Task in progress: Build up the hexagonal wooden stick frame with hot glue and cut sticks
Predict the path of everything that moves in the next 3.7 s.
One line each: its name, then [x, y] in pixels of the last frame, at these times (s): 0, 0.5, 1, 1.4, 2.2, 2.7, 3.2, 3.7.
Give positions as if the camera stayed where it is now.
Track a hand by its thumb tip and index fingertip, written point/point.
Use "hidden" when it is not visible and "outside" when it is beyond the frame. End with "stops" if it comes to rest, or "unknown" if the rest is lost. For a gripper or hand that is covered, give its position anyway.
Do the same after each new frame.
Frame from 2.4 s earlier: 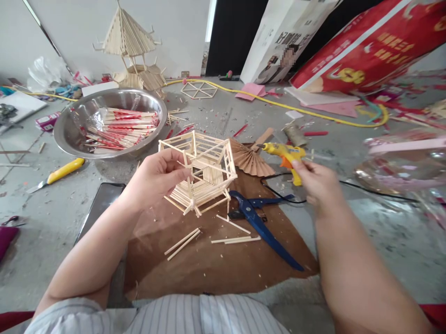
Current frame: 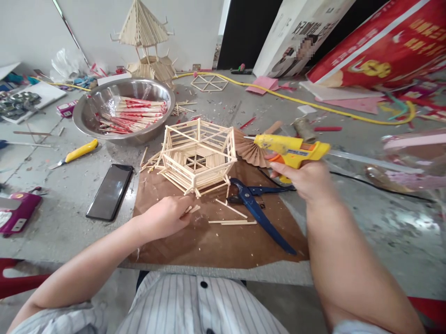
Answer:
short wooden stick: [193, 210] [188, 202] [192, 208] [187, 196] [184, 202] [185, 195] [186, 202] [183, 199]
short wooden stick: [194, 211] [189, 203] [192, 209] [187, 197] [183, 207] [184, 196] [188, 203] [182, 200]
short wooden stick: [192, 208] [188, 201] [191, 207] [185, 195] [185, 200] [183, 194] [185, 202] [180, 199]
left hand: [186, 213]/[189, 215] [189, 208]/[188, 211] [198, 211]/[199, 218] [196, 202]/[198, 205] [185, 192]/[200, 203] [187, 195]/[194, 202] [193, 205]/[199, 207] [191, 202]/[196, 204]

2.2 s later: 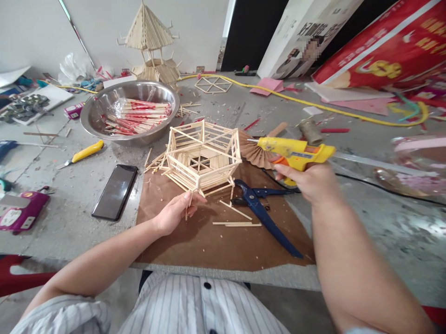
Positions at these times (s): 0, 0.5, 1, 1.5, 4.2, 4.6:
short wooden stick: [189, 202] [189, 195] [191, 202] [187, 199] [193, 161] [193, 162]
short wooden stick: [187, 208] [189, 196] [192, 203] [187, 200] [181, 212] [181, 212]
short wooden stick: [190, 200] [188, 194] [190, 202] [185, 199] [186, 190] [186, 190]
left hand: [189, 193]/[205, 204] [192, 196]/[199, 203] [198, 206]/[203, 208] [195, 202]/[200, 204] [198, 149]/[204, 155] [196, 153]/[203, 152]

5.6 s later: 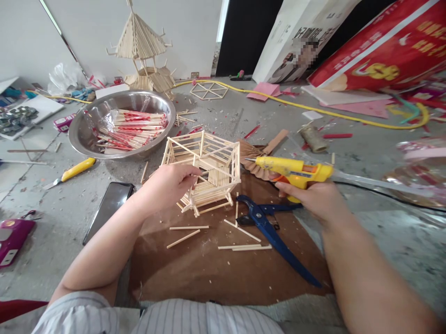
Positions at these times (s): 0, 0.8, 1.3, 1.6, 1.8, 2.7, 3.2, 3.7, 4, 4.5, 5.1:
yellow hot glue gun: [295, 172] [295, 172] [304, 174] [285, 197] [273, 203] [314, 174] [308, 179] stops
blue cutting pliers: [264, 225] [264, 225] [264, 225] [264, 225] [264, 225] [264, 225] [264, 225] [273, 218] [327, 218] [289, 202] [370, 234]
short wooden stick: [194, 184] [195, 177] [194, 175] [196, 174] [198, 170] [236, 208] [236, 214] [232, 211] [242, 209] stops
left hand: [194, 178]/[201, 177] [192, 177]/[198, 168] [193, 178]/[198, 169] [195, 179]/[199, 170] [196, 180]/[200, 170] [223, 216]/[220, 223] [226, 217]/[223, 224] [223, 214]/[218, 217] [233, 215]/[231, 218] [239, 219]/[235, 223] [236, 216]/[234, 216]
right hand: [274, 183]/[280, 183] [274, 183]/[280, 182] [279, 185]/[278, 181] [268, 208]/[260, 196] [263, 212]/[255, 198] [307, 168]/[295, 179] [281, 199]/[294, 205] [282, 234]/[284, 228] [316, 244]/[321, 239] [276, 223]/[263, 208] [290, 230]/[297, 213]

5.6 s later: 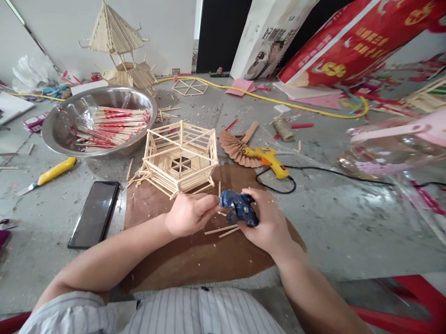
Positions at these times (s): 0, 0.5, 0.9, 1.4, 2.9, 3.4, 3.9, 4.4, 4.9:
yellow hot glue gun: [269, 160] [269, 160] [269, 160] [269, 160] [261, 155] [277, 146] [260, 139] [203, 148] [197, 146]
short wooden stick: [218, 203] [218, 203] [218, 205] [220, 207] [176, 152] [157, 144] [158, 147] [162, 152] [165, 152]
left hand: [220, 207]/[216, 210] [221, 210]/[216, 212] [221, 210]/[217, 214] [222, 210]/[219, 215] [181, 162]/[177, 168] [164, 145]/[161, 153] [164, 147]/[157, 156] [167, 149]/[167, 153] [170, 153]/[170, 154]
right hand: [239, 213]/[241, 192] [238, 213]/[241, 195] [239, 214]/[239, 198] [241, 215]/[240, 201] [267, 162]/[274, 159] [282, 153]/[281, 155] [247, 161]/[250, 158] [217, 158]/[221, 174] [210, 157]/[223, 173]

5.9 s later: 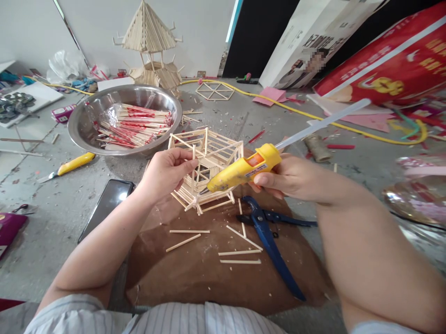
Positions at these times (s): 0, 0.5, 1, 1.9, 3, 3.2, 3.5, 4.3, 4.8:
yellow hot glue gun: [247, 168] [255, 169] [262, 171] hidden [294, 173] stops
short wooden stick: [194, 164] [197, 169] [199, 177] [199, 179] [198, 185] stops
left hand: [199, 163]/[197, 164] [203, 163]/[201, 162] [204, 164]/[201, 159] [201, 169]/[202, 166] [204, 171]/[199, 148] [201, 169]/[203, 160] [200, 177]/[204, 177] [199, 188]/[205, 187] [200, 189]/[204, 188]
right hand: [252, 177]/[268, 195] [261, 178]/[265, 194] [268, 180]/[264, 192] unknown

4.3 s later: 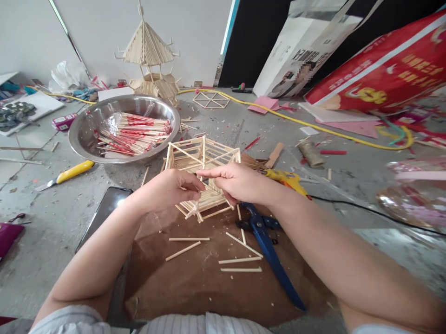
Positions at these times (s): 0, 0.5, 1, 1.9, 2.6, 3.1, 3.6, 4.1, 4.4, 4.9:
yellow hot glue gun: [287, 180] [287, 180] [287, 180] [287, 180] [287, 180] [295, 184] [293, 181] [319, 171] [315, 185] [270, 193]
left hand: [199, 196]/[205, 194] [199, 196]/[204, 195] [199, 197]/[202, 194] [201, 194]/[204, 189] [203, 192]/[207, 181] [203, 190]/[206, 180] stops
right hand: [216, 184]/[197, 172] [216, 184]/[197, 172] [215, 184]/[197, 172] [217, 183]/[199, 171] [217, 178]/[201, 168] [301, 185]/[300, 185] [292, 190]/[302, 195] [310, 186]/[312, 187] [291, 199]/[289, 197] [260, 213]/[248, 206]

